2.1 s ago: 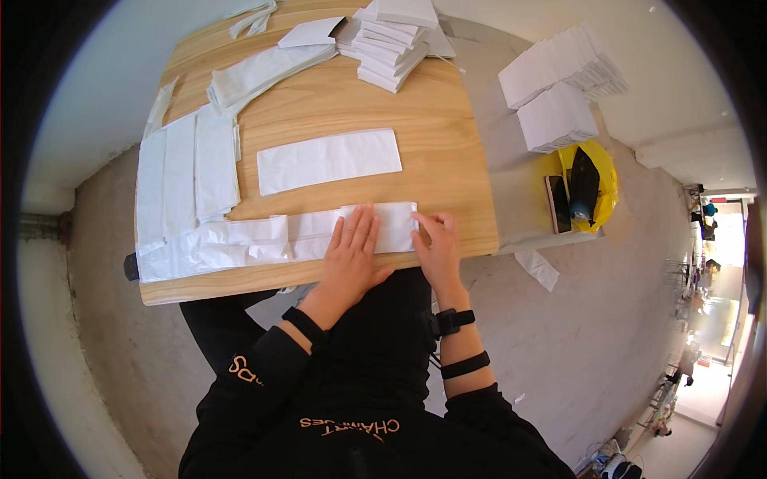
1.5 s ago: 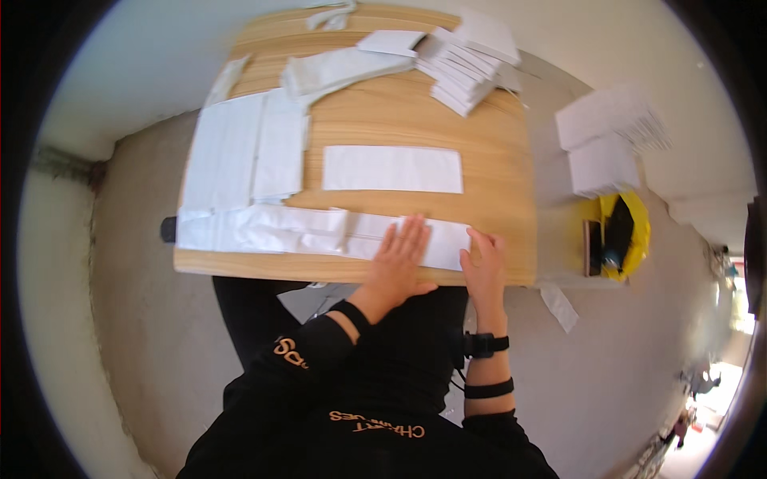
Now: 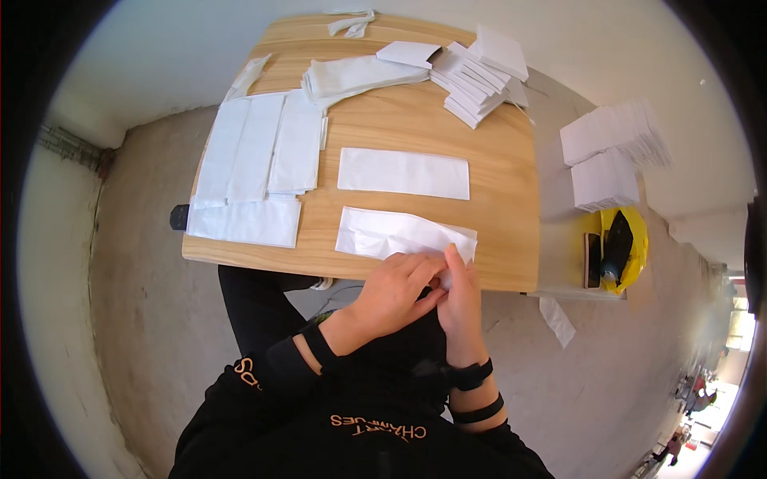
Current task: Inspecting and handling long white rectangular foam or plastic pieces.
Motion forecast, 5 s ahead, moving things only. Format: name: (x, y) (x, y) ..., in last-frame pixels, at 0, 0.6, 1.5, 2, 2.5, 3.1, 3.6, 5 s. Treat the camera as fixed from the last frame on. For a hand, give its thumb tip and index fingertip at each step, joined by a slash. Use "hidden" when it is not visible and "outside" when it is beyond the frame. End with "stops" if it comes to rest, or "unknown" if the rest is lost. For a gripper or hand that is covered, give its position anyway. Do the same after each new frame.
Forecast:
long white plastic strip wrapped around a flat pad: (405, 236) (462, 244) (456, 248) (459, 246) (458, 247) (453, 245) (464, 245) (466, 249)
left hand: (435, 296)/(441, 267) (379, 256)/(376, 232) (387, 259)/(393, 251) (389, 260)/(396, 251) (378, 252)/(379, 243) (380, 246)/(371, 245) (441, 275)/(447, 260) (426, 285)/(424, 233)
right hand: (445, 251)/(438, 237) (525, 244)/(517, 236) (516, 257)/(524, 251) (470, 251)/(477, 237) (428, 254)/(429, 236) (420, 251)/(429, 227) (452, 247)/(461, 237) (469, 259)/(477, 238)

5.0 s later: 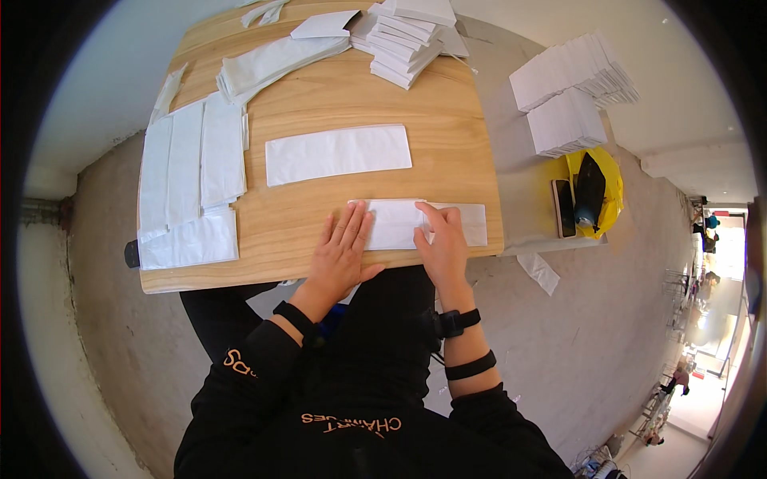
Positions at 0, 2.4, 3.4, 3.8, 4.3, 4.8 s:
long white plastic strip: (338, 153) (332, 154) (317, 189) (319, 195) (323, 202) (323, 207)
left hand: (382, 266)/(368, 212) (377, 167)/(376, 157) (350, 215)/(346, 210) (356, 230)/(355, 226) (353, 234)/(351, 231) (349, 235)/(346, 233)
right hand: (423, 230)/(427, 207) (402, 161)/(403, 157) (363, 217)/(364, 210) (362, 236)/(368, 224) (374, 237)/(378, 227) (381, 236)/(385, 231)

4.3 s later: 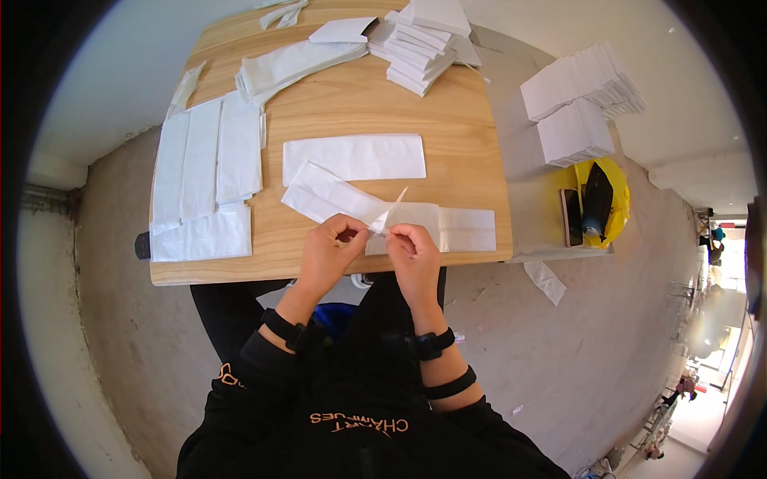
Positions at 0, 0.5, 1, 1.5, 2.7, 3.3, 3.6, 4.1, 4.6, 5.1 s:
long white plastic strip: (338, 202) (337, 207) (338, 208) (338, 208) (341, 209) (341, 214) stops
left hand: (365, 236)/(363, 233) (362, 236)/(359, 234) (371, 236)/(367, 227) (371, 239)/(369, 235) (367, 237)/(365, 234) (365, 246)/(361, 246) (354, 239)/(354, 242) (371, 250)/(365, 233) (373, 243)/(370, 237) (365, 238)/(358, 235)
right hand: (386, 239)/(390, 229) (392, 239)/(396, 233) (394, 242)/(396, 236) (385, 235)/(393, 228) (383, 245)/(386, 237) (378, 250)/(380, 242) (386, 248)/(389, 241) (396, 242)/(400, 237) (390, 244)/(395, 235) (405, 245)/(411, 234)

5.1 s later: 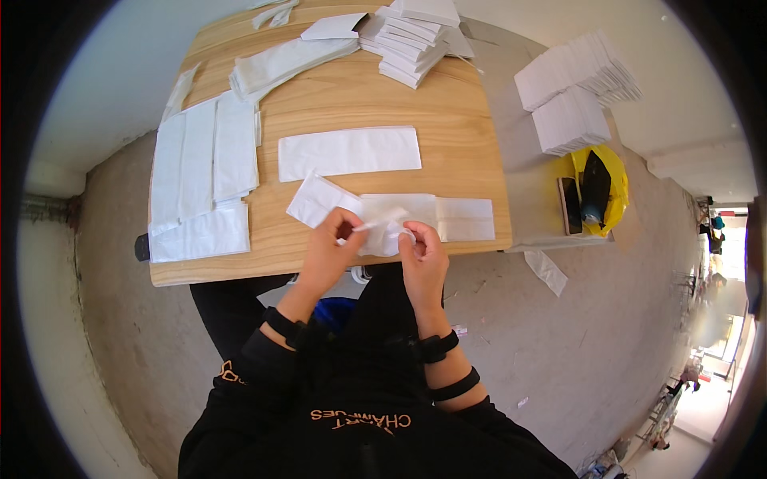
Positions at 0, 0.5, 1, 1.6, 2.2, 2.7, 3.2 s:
long white plastic strip: (340, 211) (330, 218) (313, 221) stops
left hand: (364, 230)/(357, 228) (225, 233)/(222, 227) (180, 248)/(177, 244) (293, 248)/(271, 207) unknown
right hand: (404, 236)/(409, 226) (428, 234)/(437, 222) (434, 227)/(444, 217) (433, 227)/(444, 216) (433, 228)/(443, 210) (471, 232)/(492, 217) (478, 225)/(485, 224)

